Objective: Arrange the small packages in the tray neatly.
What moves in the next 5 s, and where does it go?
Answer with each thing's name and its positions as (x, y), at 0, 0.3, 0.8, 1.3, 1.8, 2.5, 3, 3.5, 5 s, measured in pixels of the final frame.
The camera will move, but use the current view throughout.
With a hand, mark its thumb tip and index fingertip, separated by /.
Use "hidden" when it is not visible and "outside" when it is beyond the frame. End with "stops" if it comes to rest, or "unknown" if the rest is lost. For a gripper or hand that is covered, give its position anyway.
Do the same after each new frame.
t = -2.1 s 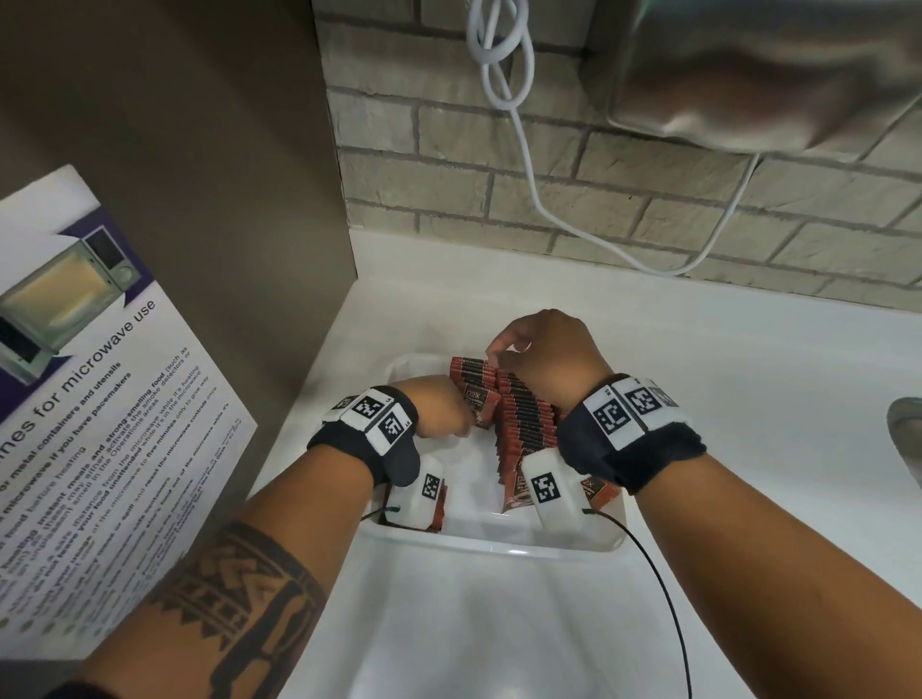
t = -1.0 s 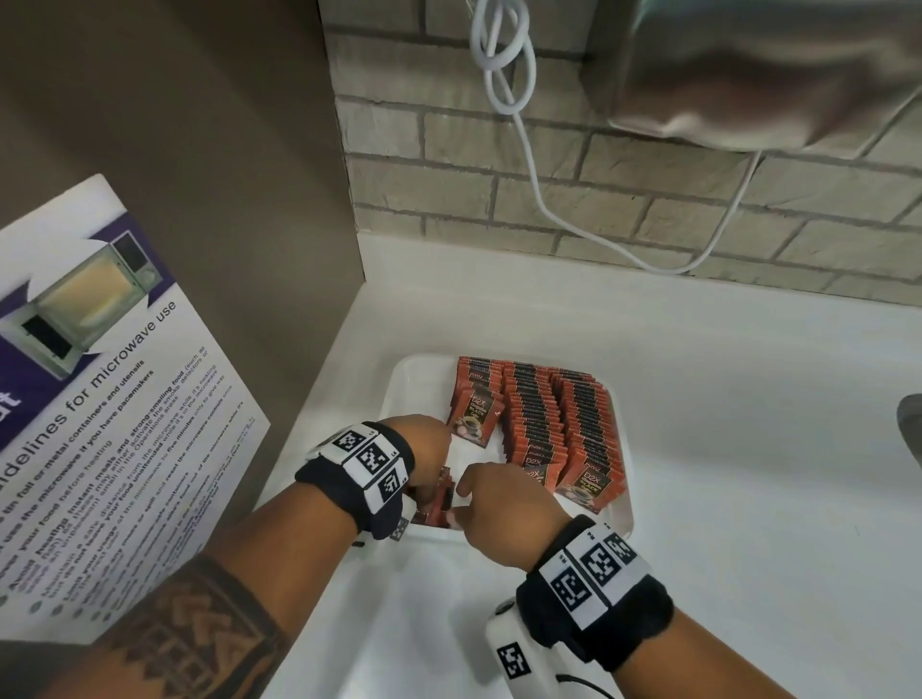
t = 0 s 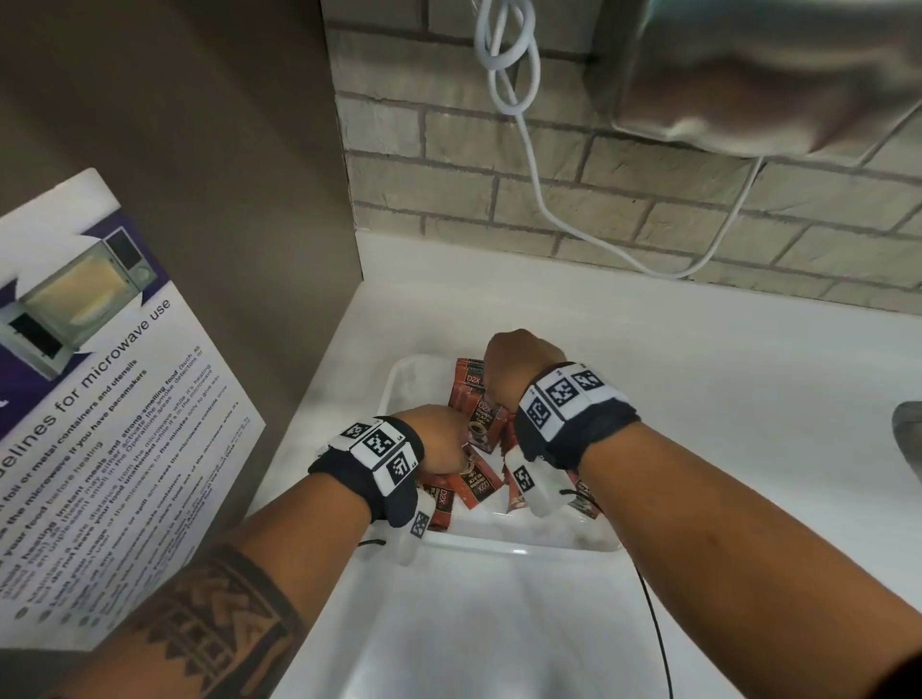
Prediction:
bunch of orange coffee sachets: (455, 493) (457, 493) (458, 492) (458, 492) (458, 492) (444, 501) (425, 502) (428, 506) (479, 364)
orange coffee sachet: (486, 422) (481, 422) (477, 401) (478, 399) (477, 401) (478, 406) (478, 406) (478, 406) hidden
left hand: (463, 458)/(461, 448) (463, 459)/(458, 449) (472, 450)/(468, 431) (477, 451)/(468, 430) (479, 448)/(476, 419) (447, 477)/(470, 476) (419, 495)/(440, 445) (414, 512)/(419, 474) (484, 362)/(490, 321)
right hand: (504, 378)/(508, 385) (498, 376)/(495, 384) (492, 378)/(477, 387) (491, 384)/(476, 377) (509, 367)/(487, 368) (511, 430)/(498, 440) (480, 505)/(467, 516) (468, 553)/(458, 524) (500, 370)/(520, 368)

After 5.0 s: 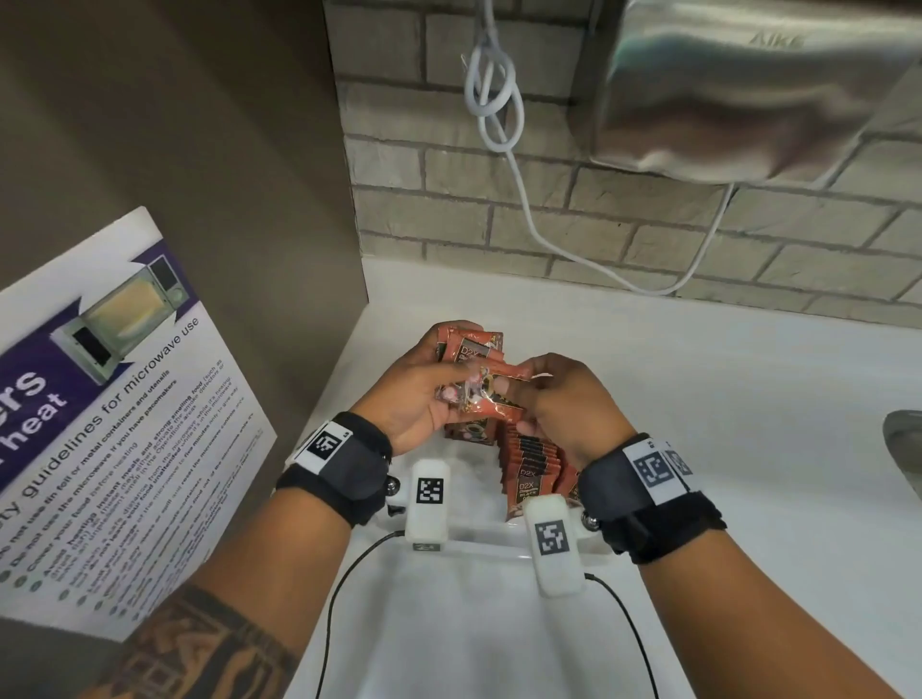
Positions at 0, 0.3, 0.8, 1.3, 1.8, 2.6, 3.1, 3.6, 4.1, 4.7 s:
bunch of orange coffee sachets: (475, 375) (481, 371) (470, 366) (484, 357) (488, 361) (518, 378) (495, 380) (473, 378) (465, 366) hidden
orange coffee sachet: hidden hidden hidden hidden hidden hidden hidden hidden (475, 368) (475, 422)
left hand: (479, 372)/(485, 336) (497, 398)/(489, 353) (490, 391)/(476, 334) (490, 380)/(486, 343) (494, 390)/(485, 366) (517, 426)/(523, 309) (505, 426)/(521, 317) (496, 365)/(511, 353) (495, 402)/(486, 364) (460, 457)/(457, 457)
right hand: (495, 380)/(514, 378) (493, 363)/(511, 340) (486, 366)/(494, 346) (506, 354)/(501, 341) (485, 369)/(483, 353) (494, 380)/(482, 368) (496, 372)/(488, 367) (505, 359)/(521, 340) (488, 355)/(489, 352) (481, 403)/(477, 409)

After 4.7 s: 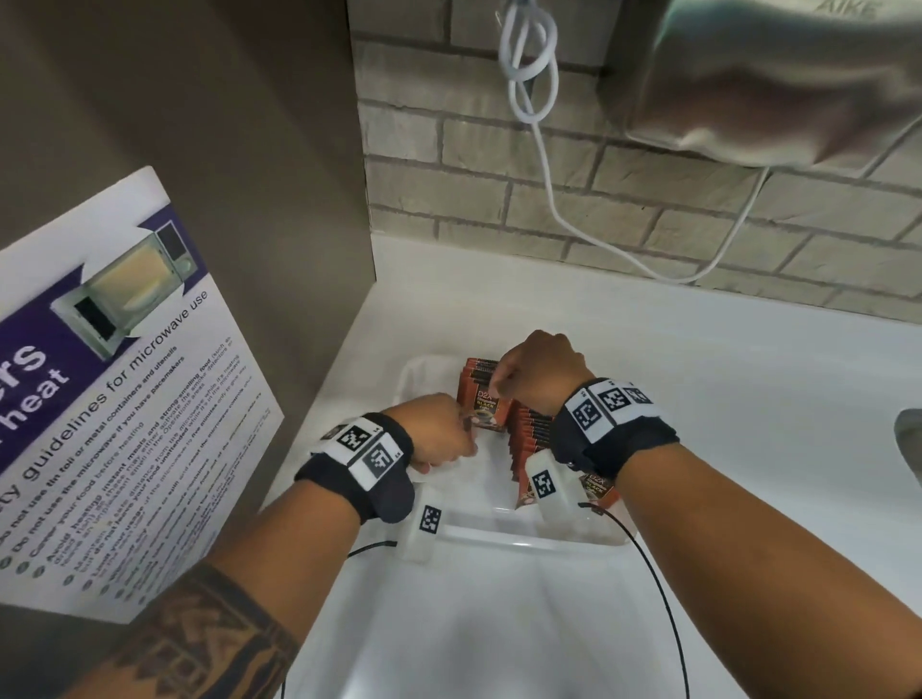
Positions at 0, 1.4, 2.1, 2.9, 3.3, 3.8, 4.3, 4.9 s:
bunch of orange coffee sachets: hidden hidden (464, 366) hidden hidden (475, 398) (471, 375) hidden
orange coffee sachet: hidden hidden (472, 363) (489, 416) (490, 417) hidden hidden hidden
orange coffee sachet: hidden hidden hidden hidden hidden hidden (477, 371) (484, 418)
left hand: (472, 443)/(468, 443) (490, 450)/(480, 456) (497, 388)/(502, 371) (490, 452)/(472, 450) (494, 450)/(476, 452) (490, 430)/(491, 430) (493, 408)/(498, 399) (481, 455)/(469, 451)
right hand: (496, 389)/(492, 395) (507, 382)/(498, 383) (485, 362)/(491, 357) (499, 400)/(492, 403) (505, 403)/(497, 404) (503, 370)/(498, 376) (497, 354)/(495, 358) (496, 397)/(494, 408)

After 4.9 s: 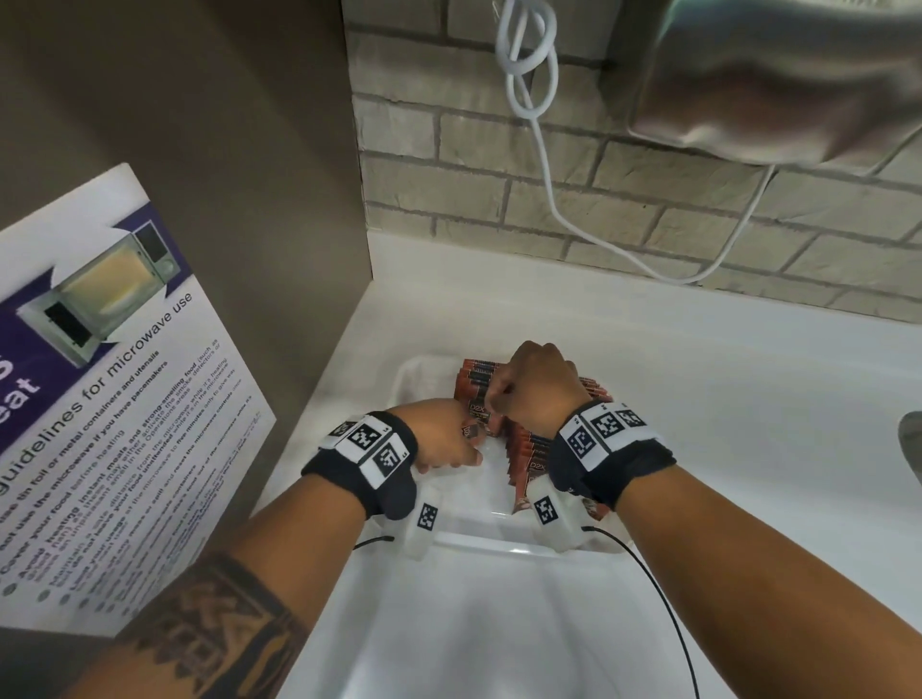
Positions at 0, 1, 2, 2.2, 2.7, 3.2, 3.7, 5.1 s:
left hand: (477, 459)/(465, 454) (476, 458)/(472, 456) (467, 442)/(439, 447) (484, 454)/(473, 454) (493, 448)/(486, 446) (489, 448)/(473, 457) (529, 521)/(532, 535) (536, 503)/(519, 500)
right hand: (492, 400)/(490, 411) (501, 385)/(493, 392) (489, 399)/(486, 408) (492, 405)/(486, 417) (495, 408)/(488, 411) (512, 372)/(508, 373) (557, 457)/(550, 456) (569, 465)/(572, 463)

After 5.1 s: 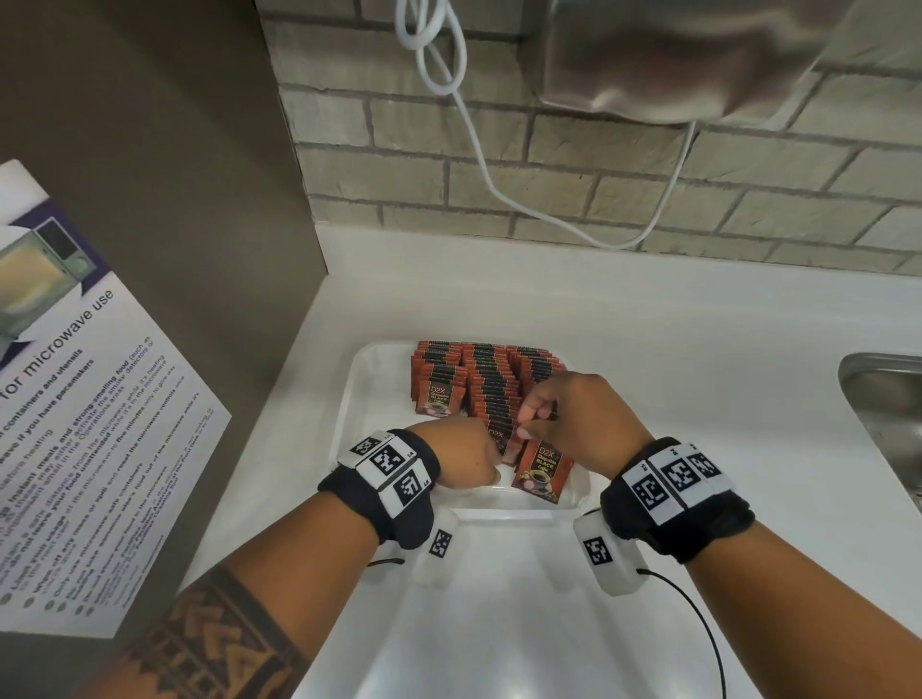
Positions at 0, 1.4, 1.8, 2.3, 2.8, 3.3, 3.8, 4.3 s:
left hand: (494, 470)/(480, 470) (531, 495)/(523, 500) (541, 485)/(539, 475) (534, 485)/(527, 484) (502, 477)/(503, 492) (468, 443)/(474, 463) (335, 398)/(338, 377) (336, 406)/(354, 379)
right hand: (521, 431)/(522, 428) (574, 433)/(565, 442) (570, 433)/(562, 440) (561, 439)/(558, 436) (564, 443)/(557, 438) (582, 407)/(589, 418) (595, 408)/(584, 409) (590, 416)/(581, 413)

